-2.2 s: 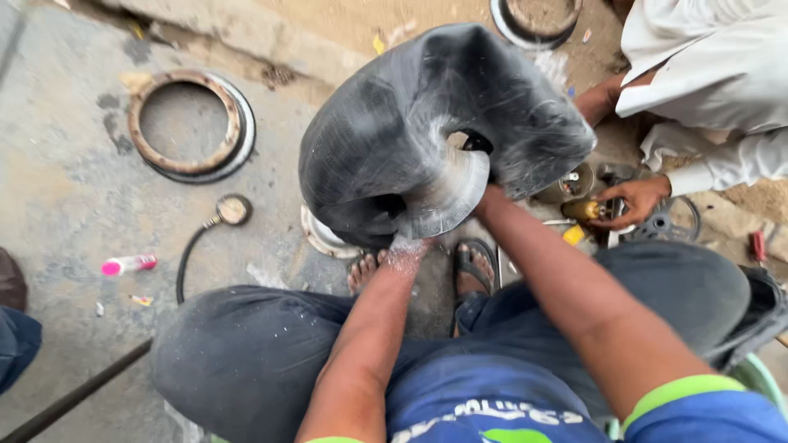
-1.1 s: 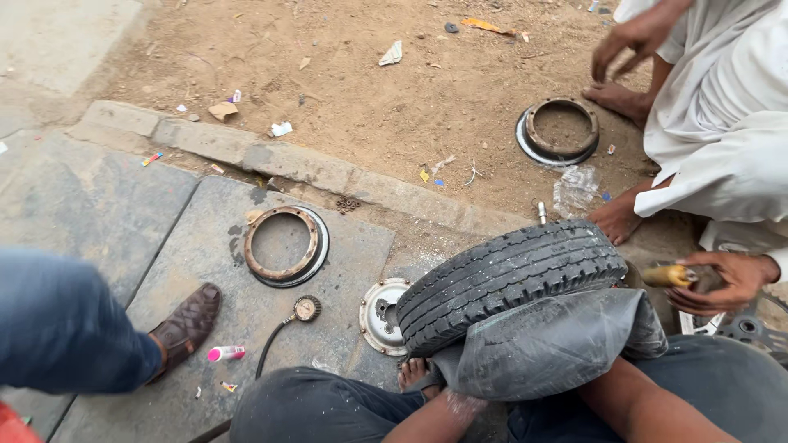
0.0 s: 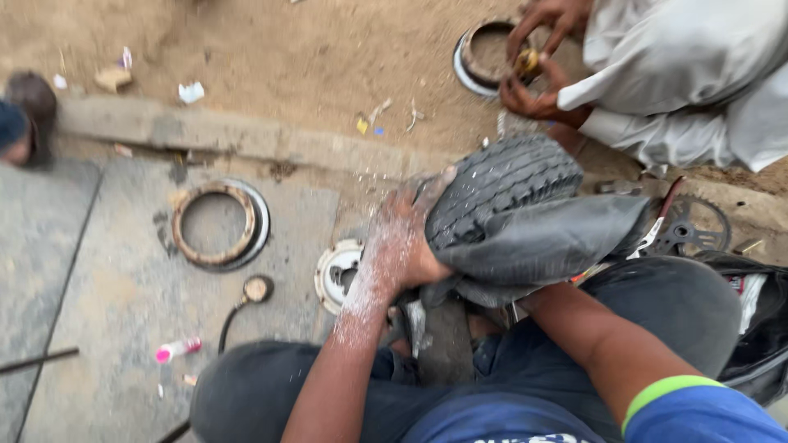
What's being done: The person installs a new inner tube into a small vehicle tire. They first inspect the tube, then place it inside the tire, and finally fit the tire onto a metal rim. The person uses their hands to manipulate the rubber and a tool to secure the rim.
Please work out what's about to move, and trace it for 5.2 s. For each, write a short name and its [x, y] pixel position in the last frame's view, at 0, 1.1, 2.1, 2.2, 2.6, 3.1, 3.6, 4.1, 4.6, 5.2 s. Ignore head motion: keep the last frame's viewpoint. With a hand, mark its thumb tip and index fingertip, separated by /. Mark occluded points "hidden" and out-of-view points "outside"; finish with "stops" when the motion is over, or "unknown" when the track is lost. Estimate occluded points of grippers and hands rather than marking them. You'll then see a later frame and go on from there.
black rubber inner tube: [548, 246] [567, 208] [589, 202] [587, 204] [567, 222] [553, 228] [544, 222] [548, 224] [527, 215] [514, 225]
small black treaded tire: [499, 212] [475, 177] [462, 178] [460, 181] [464, 187] [461, 189] [460, 192] [460, 190] [456, 194] [457, 209]
left hand: [467, 260]/[448, 163] [478, 232]/[456, 127] [456, 237]/[420, 133] [456, 239]/[420, 134] [455, 237]/[420, 137] [449, 239]/[411, 150] [453, 232]/[412, 143] [451, 233]/[405, 146] [444, 221]/[401, 141] [453, 223]/[405, 152]
right hand: [453, 237]/[449, 216] [456, 242]/[454, 219] [455, 223]/[453, 201] [455, 224]/[453, 202] [452, 247]/[447, 225] [437, 224]/[438, 198] [442, 249]/[442, 220] [430, 245]/[430, 216] [432, 253]/[431, 220] [411, 231]/[411, 197]

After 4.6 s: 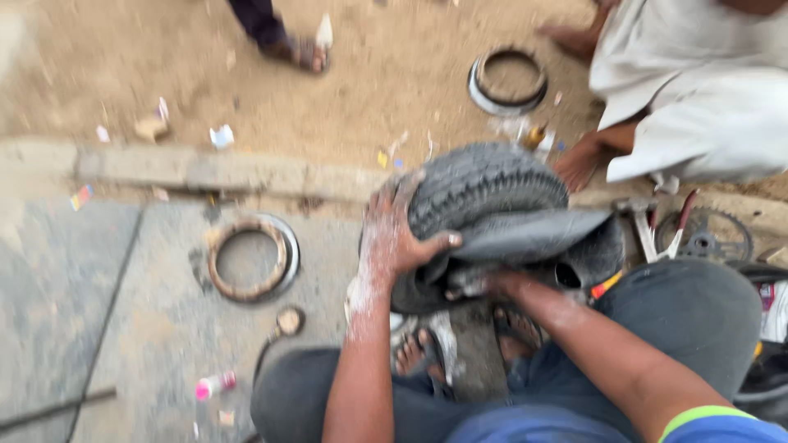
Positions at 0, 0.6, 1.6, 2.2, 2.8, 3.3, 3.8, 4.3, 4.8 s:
black rubber inner tube: [536, 244] [524, 255] [517, 225] [502, 224] [499, 227] [490, 245] [493, 238] [483, 241] [478, 212]
small black treaded tire: [468, 224] [470, 239] [454, 216] [451, 210] [455, 210] [464, 220] [463, 223] [465, 217] [449, 231]
left hand: [459, 246]/[417, 176] [468, 247]/[421, 185] [436, 220]/[385, 170] [428, 220]/[379, 174] [430, 222]/[380, 176] [437, 235]/[392, 183] [432, 230]/[388, 183] [434, 238]/[388, 187] [427, 218]/[367, 184]
right hand: [447, 283]/[444, 252] [425, 263]/[425, 231] [449, 228]/[455, 236] [412, 261]/[416, 268] [451, 223]/[437, 225] [421, 244]/[412, 250] [444, 241]/[436, 240] [423, 231]/[411, 234] [451, 257]/[461, 247]

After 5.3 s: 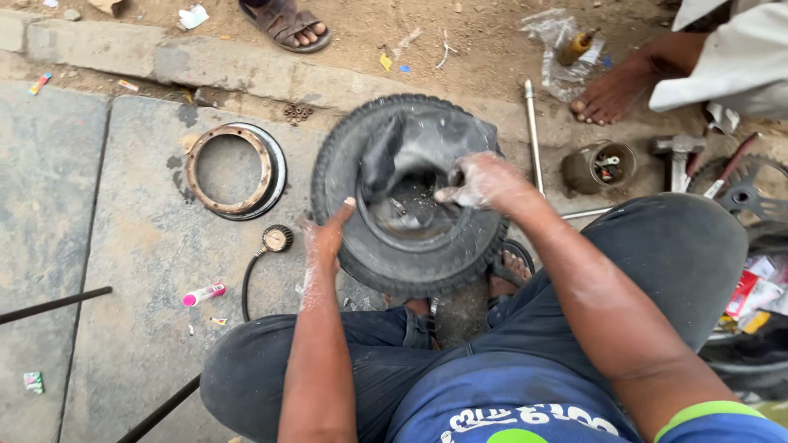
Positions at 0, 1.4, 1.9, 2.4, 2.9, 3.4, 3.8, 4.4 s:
black rubber inner tube: [421, 154] [441, 179] [447, 185] [441, 201] [443, 209] [444, 204] [442, 199] [442, 212]
small black treaded tire: [412, 194] [415, 213] [420, 219] [424, 220] [428, 220] [426, 224] stops
left hand: [351, 204]/[300, 218] [410, 202]/[391, 169] [414, 198]/[397, 168] [364, 182]/[326, 178] [369, 186]/[328, 179] stops
right hand: [439, 199]/[458, 180] [422, 221]/[430, 217] [398, 217]/[414, 201] [407, 208]/[419, 211] [366, 225]/[378, 224] [395, 236]/[406, 228] [395, 249]/[406, 256] [390, 254]/[391, 253]

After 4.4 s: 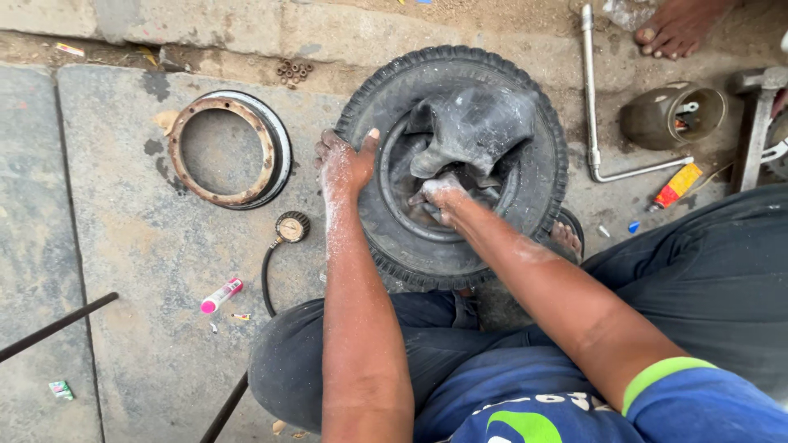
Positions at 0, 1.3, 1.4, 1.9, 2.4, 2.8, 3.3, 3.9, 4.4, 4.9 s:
black rubber inner tube: [468, 138] [470, 134] [465, 132] [461, 142] [458, 133] [462, 111] [465, 123] [438, 132] [432, 122] [433, 130]
small black treaded tire: [449, 169] [456, 163] [455, 164] [450, 174] [449, 164] [449, 143] [448, 151] [422, 163] [436, 154] [439, 161]
left hand: [376, 135]/[322, 131] [381, 135]/[328, 131] [380, 134]/[326, 132] [377, 132]/[322, 128] [372, 130]/[317, 125] [371, 118]/[314, 116] [370, 126]/[319, 125] [472, 165]/[437, 154] [461, 130]/[440, 136] [476, 138]/[465, 137]
right hand: [414, 196]/[414, 194] [390, 162]/[394, 156] [386, 160]/[392, 153] [422, 207]/[428, 190] [420, 209]/[425, 211] [411, 260]/[430, 210] [391, 241]/[404, 192] [519, 145]/[535, 107] [467, 107]/[468, 101] [494, 90]/[530, 58]

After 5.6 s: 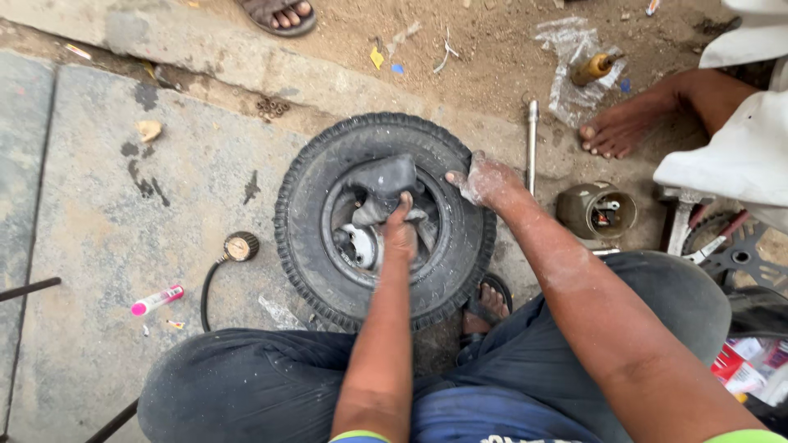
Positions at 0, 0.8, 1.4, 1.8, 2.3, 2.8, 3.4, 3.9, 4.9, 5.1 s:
black rubber inner tube: [384, 194] [390, 188] [420, 176] stops
small black treaded tire: [385, 221] [406, 242] stops
green and purple banknotes: hidden outside [232, 43] [460, 276] [451, 286] [542, 380] [535, 385] [526, 329] [505, 397] [489, 402]
left hand: [407, 197]/[409, 190] [448, 229]/[424, 223] [375, 270]/[376, 244] [461, 336]/[462, 314] [447, 340]/[443, 313] [476, 411]/[480, 391] outside [533, 434]/[533, 418] [510, 409]/[506, 396] [505, 414]/[498, 400]
right hand: [446, 176]/[481, 160] [340, 106]/[369, 84] [166, 199]/[216, 96] [484, 334]/[484, 323] [471, 371]/[479, 347] [560, 394]/[544, 382] [550, 421]/[546, 401] [563, 378]/[566, 366] outside/[557, 432] outside

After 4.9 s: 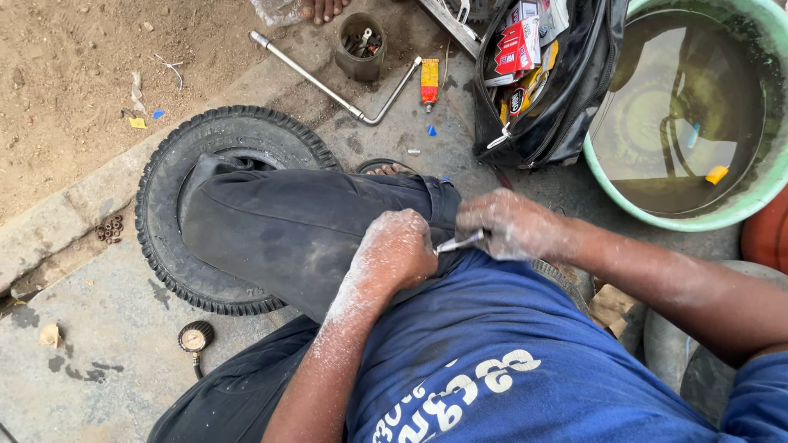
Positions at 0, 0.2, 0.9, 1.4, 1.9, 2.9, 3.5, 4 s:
left hand: [425, 245]/[418, 241] [424, 252]/[415, 248] [428, 238]/[423, 238] [429, 239]/[423, 238] [433, 252]/[420, 242] [439, 245]/[423, 230] [422, 236]/[409, 223] [107, 231]/[106, 242]
right hand: [474, 242]/[459, 226] [478, 265]/[465, 258] [447, 250]/[450, 242] [458, 259]/[445, 243] [453, 245]/[422, 225] [446, 253]/[416, 202] [446, 220]/[438, 203] [185, 182]/[166, 135]

